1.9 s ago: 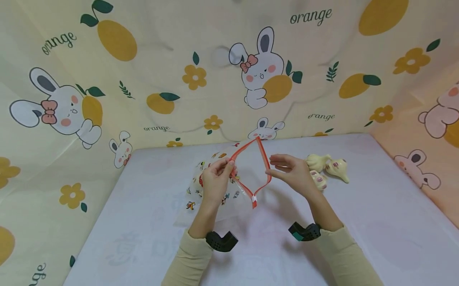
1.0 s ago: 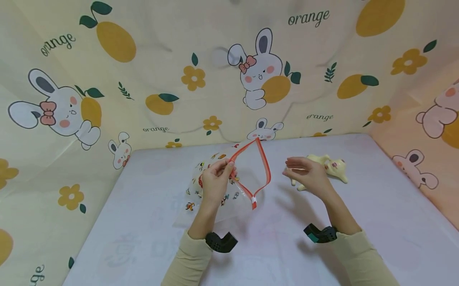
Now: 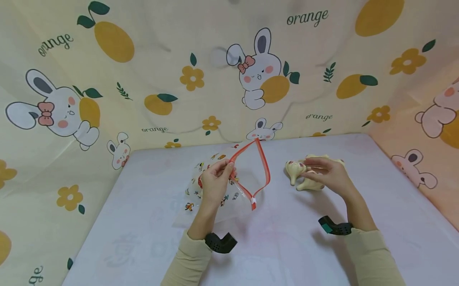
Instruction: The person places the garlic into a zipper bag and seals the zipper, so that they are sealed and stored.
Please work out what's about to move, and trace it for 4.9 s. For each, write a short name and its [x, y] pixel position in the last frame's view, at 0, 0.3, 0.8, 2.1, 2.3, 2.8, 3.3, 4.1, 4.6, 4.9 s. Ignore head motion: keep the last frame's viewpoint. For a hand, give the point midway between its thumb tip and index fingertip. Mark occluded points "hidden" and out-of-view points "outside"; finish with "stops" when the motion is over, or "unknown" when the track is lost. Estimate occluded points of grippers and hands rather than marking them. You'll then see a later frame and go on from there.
cream garlic bulb with purple spots: [311, 184] [311, 184] [311, 184] [310, 180] [311, 180] [311, 179] [311, 175] [307, 171] [306, 169] [305, 168]
right hand: [309, 168] [314, 169] [316, 171] [315, 177] [315, 178] [317, 177] [317, 174] [315, 169] [313, 167] [311, 166]

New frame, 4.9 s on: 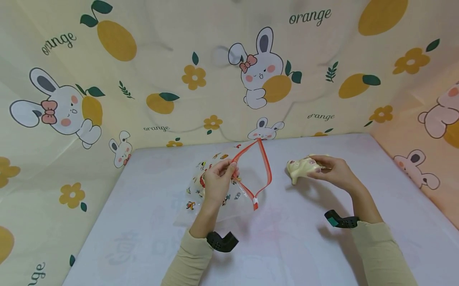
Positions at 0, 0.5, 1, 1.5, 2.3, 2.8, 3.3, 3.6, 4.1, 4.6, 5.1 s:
cream garlic bulb with purple spots: [306, 168] [304, 166] [302, 164] [298, 163] [292, 162] [288, 162] [285, 162] [283, 163] [279, 164] [275, 165] [271, 166]
right hand: [313, 166] [310, 164] [307, 161] [303, 160] [298, 160] [293, 160] [290, 161] [288, 161] [285, 162] [280, 163] [277, 164]

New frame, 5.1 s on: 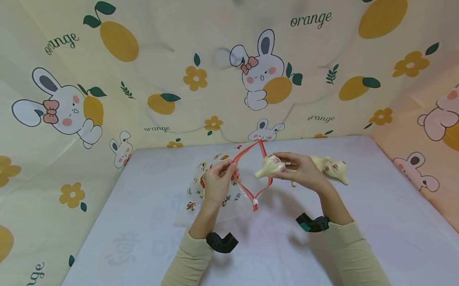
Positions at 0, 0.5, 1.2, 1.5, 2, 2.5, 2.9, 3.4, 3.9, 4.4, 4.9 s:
cream garlic bulb with purple spots: [272, 167] [267, 168] [262, 170] [262, 171] hidden hidden hidden hidden hidden hidden hidden
right hand: [277, 165] [273, 166] [268, 169] [267, 171] [269, 169] [276, 164] [284, 164] [290, 163] [297, 161] [300, 161] [301, 163]

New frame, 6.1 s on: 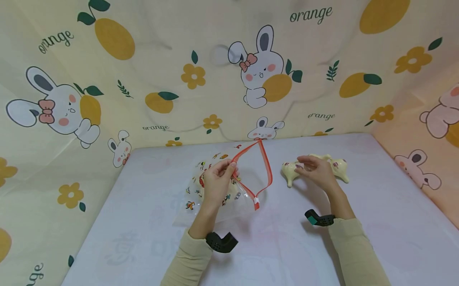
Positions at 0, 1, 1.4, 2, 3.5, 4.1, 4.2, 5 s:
cream garlic bulb with purple spots: [290, 172] [288, 171] [288, 172] [289, 172] [287, 166] [287, 164] stops
right hand: [301, 164] [294, 163] [294, 165] [295, 166] [294, 162] [294, 160] stops

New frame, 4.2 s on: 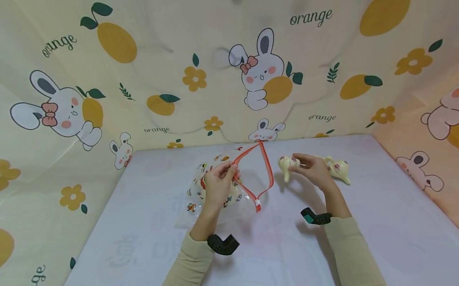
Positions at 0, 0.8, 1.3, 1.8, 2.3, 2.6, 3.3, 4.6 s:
cream garlic bulb with purple spots: [288, 165] [287, 163] [284, 162] [276, 165] [267, 168] [263, 169] [260, 173] [236, 180]
right hand: [295, 161] [294, 159] [291, 158] [284, 160] [275, 162] [271, 165] [266, 168] [272, 169]

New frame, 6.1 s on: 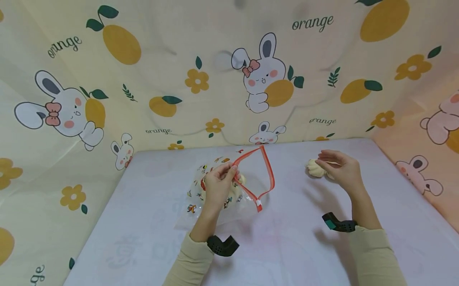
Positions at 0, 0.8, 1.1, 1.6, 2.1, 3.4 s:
right hand: [322, 157] [344, 157] [347, 158] [347, 162] [345, 165] [342, 167]

